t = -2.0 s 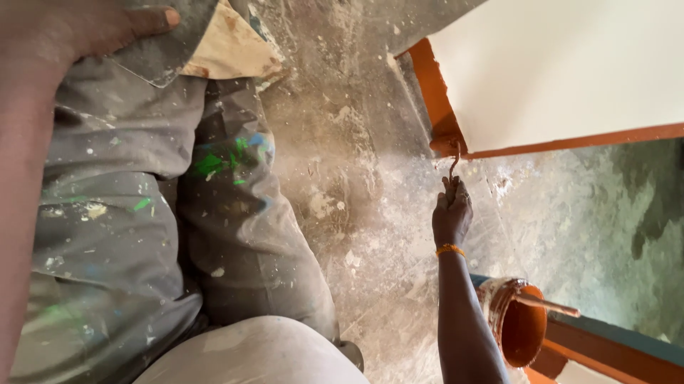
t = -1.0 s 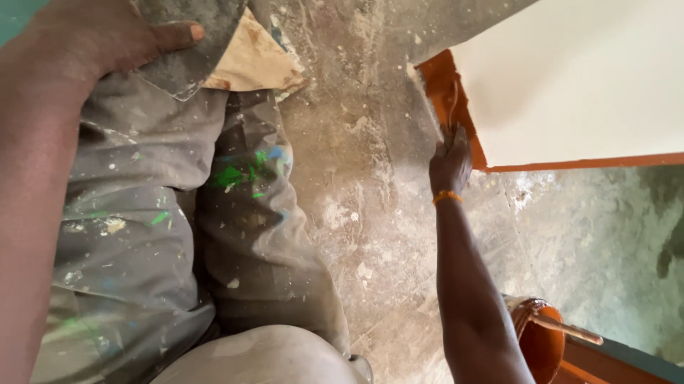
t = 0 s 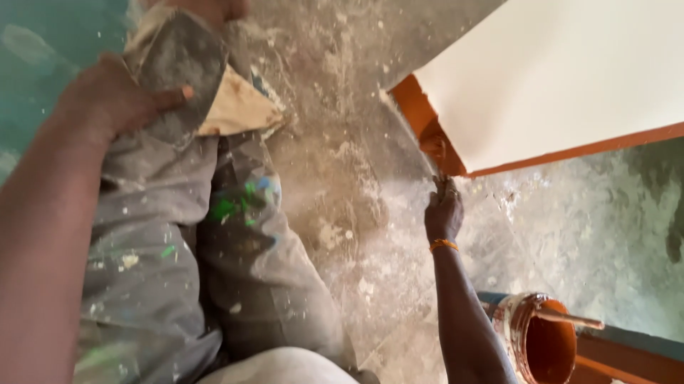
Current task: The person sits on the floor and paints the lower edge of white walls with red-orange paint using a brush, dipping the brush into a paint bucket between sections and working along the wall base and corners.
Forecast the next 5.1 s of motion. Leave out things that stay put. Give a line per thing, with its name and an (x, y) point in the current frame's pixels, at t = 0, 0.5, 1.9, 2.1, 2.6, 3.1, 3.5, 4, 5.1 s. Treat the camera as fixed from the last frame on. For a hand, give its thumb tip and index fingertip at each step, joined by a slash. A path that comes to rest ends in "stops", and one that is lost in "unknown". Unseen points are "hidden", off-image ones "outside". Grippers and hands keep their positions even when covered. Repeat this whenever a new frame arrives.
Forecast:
small paint roller: (438, 156) (449, 176) (418, 128) (416, 96) (402, 102) (392, 110) (399, 127) (415, 154) (450, 201)
dark and tan sandpaper sheets: (203, 85) (201, 86) (193, 97) (196, 88) (198, 86) (202, 84) (205, 85) (206, 92) (212, 97)
left hand: (188, 100)/(114, 78) (187, 94)/(101, 64) (182, 108)/(106, 80) (183, 100)/(107, 74) (186, 92)/(106, 67) (190, 95)/(107, 67) (193, 96)/(111, 69) (197, 104)/(117, 81) (198, 110)/(130, 95)
right hand: (434, 194)/(450, 177) (441, 217)/(456, 201) (414, 157)/(430, 140) (412, 141)/(429, 122) (417, 142)/(425, 117) (419, 147)/(415, 125) (429, 165)/(423, 142) (440, 193)/(439, 169) (473, 239)/(474, 217)

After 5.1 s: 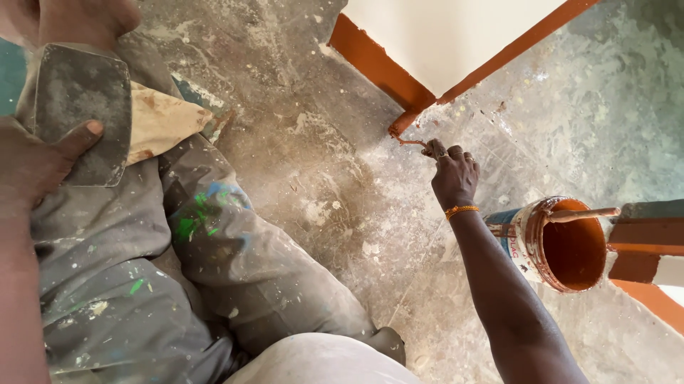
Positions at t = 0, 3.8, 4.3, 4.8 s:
small paint roller: (404, 132) (567, 263) stops
wooden-handled paint brush: (577, 214) (609, 248) (557, 249) (541, 148)
dark and tan sandpaper sheets: (112, 115) hidden hidden (80, 116)
right hand: (441, 163)/(435, 140) (653, 251)/(645, 253) (594, 240)/(589, 241) (548, 173)/(554, 164)

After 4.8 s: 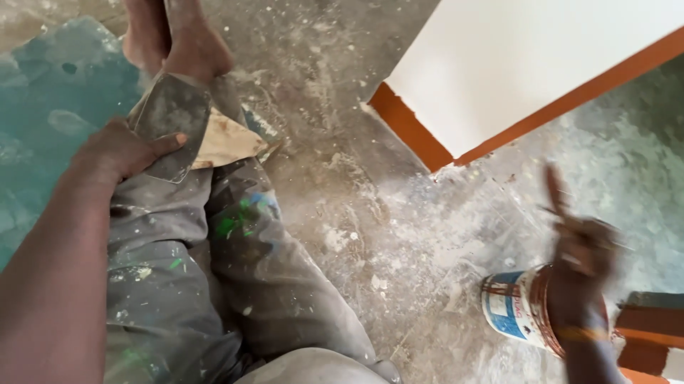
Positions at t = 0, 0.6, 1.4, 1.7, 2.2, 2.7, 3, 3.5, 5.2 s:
wooden-handled paint brush: (562, 213) (376, 114) (370, 117) (375, 110) (368, 114) (397, 127) (410, 139) (431, 160) (477, 201)
dark and tan sandpaper sheets: (192, 130) (198, 125) (199, 119) (199, 119) (202, 120) (203, 120) (205, 120) (204, 121) (166, 120)
left hand: (184, 143)/(129, 141) (195, 132)/(133, 128) (196, 126)/(133, 117) (198, 125)/(133, 118) (201, 128)/(136, 116) (204, 125)/(140, 115) (203, 128)/(141, 117) (203, 130)/(147, 119) (154, 118)/(133, 110)
right hand: (567, 234)/(573, 227) (372, 134)/(372, 120) (368, 138)/(367, 122) (368, 130)/(371, 121) (364, 135)/(366, 122) (386, 146)/(390, 134) (396, 159)/(402, 143) (417, 179)/(423, 164) (486, 210)/(483, 205)

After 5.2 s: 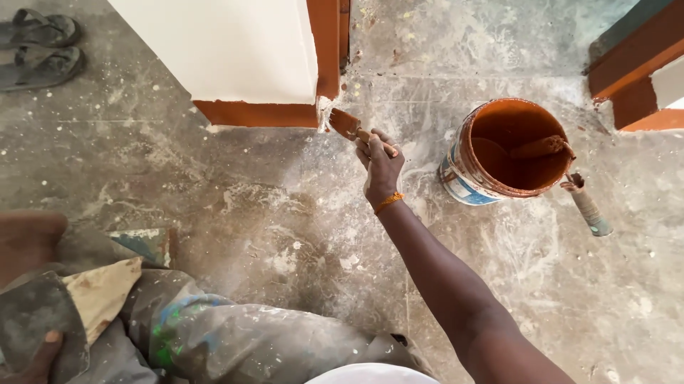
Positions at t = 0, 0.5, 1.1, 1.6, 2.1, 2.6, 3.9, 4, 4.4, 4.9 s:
wooden-handled paint brush: (361, 133) (349, 121) (353, 130) (327, 147) (308, 152) (314, 140) (317, 135) (319, 133) (323, 127) (326, 123)
dark and tan sandpaper sheets: (64, 315) (62, 324) (54, 319) (45, 318) (53, 317) stops
left hand: (46, 329)/(31, 333) (55, 340)/(41, 347) (49, 338)/(24, 360) (38, 338)/(15, 359) (45, 335)/(9, 366) (46, 332)/(2, 367) (45, 331)/(5, 376) (46, 331)/(6, 376) (48, 332)/(6, 378) (50, 330)/(14, 370)
right hand: (373, 137)/(373, 130) (359, 123)/(359, 116) (365, 135)/(363, 126) (333, 153)/(331, 143) (319, 170)/(306, 156) (326, 158)/(314, 144) (332, 150)/(317, 137) (333, 147)/(318, 135) (338, 142)/(323, 130) (340, 137)/(327, 128)

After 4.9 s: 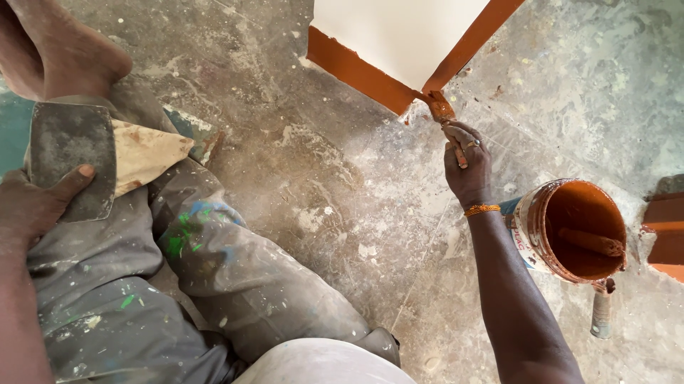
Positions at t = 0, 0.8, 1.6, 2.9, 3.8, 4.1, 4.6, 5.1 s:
wooden-handled paint brush: (448, 125) (433, 143) (444, 125) (314, 99) (281, 48) (289, 48) (293, 57) (314, 69)
dark and tan sandpaper sheets: (99, 159) (106, 161) (99, 158) (98, 150) (100, 147) stops
left hand: (93, 173)/(37, 190) (93, 178)/(55, 184) (91, 174)/(36, 193) (86, 169)/(31, 176) stops
right hand: (451, 143)/(447, 129) (441, 160)/(438, 145) (453, 143)/(449, 128) (324, 119)/(317, 99) (278, 73)/(279, 48) (284, 69)/(287, 48) (292, 80)/(295, 58) (310, 88)/(311, 66)

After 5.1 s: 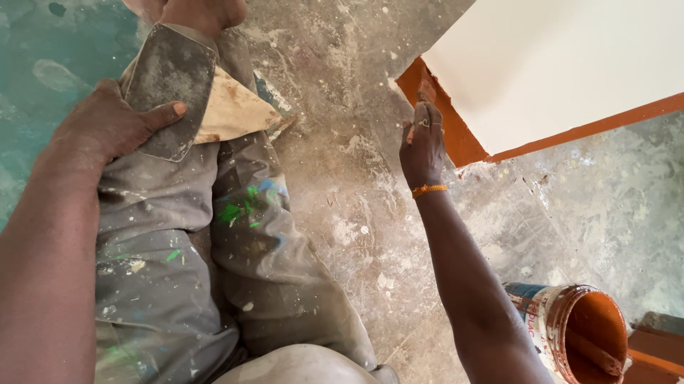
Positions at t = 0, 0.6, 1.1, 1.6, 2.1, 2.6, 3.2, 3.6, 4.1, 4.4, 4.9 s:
wooden-handled paint brush: (421, 107) (439, 127) (450, 144) (462, 159) (473, 174) (459, 169) (466, 173) (468, 174) (425, 153) (459, 154) (440, 148)
right hand: (409, 121)/(419, 102) (424, 141)/(438, 126) (436, 154)/(451, 139) (448, 172)/(463, 158) (460, 186)/(473, 173) (449, 185)/(460, 168) (455, 184)/(467, 169) (457, 188)/(469, 174) (421, 173)/(426, 156) (457, 172)/(454, 159) (443, 164)/(441, 150)

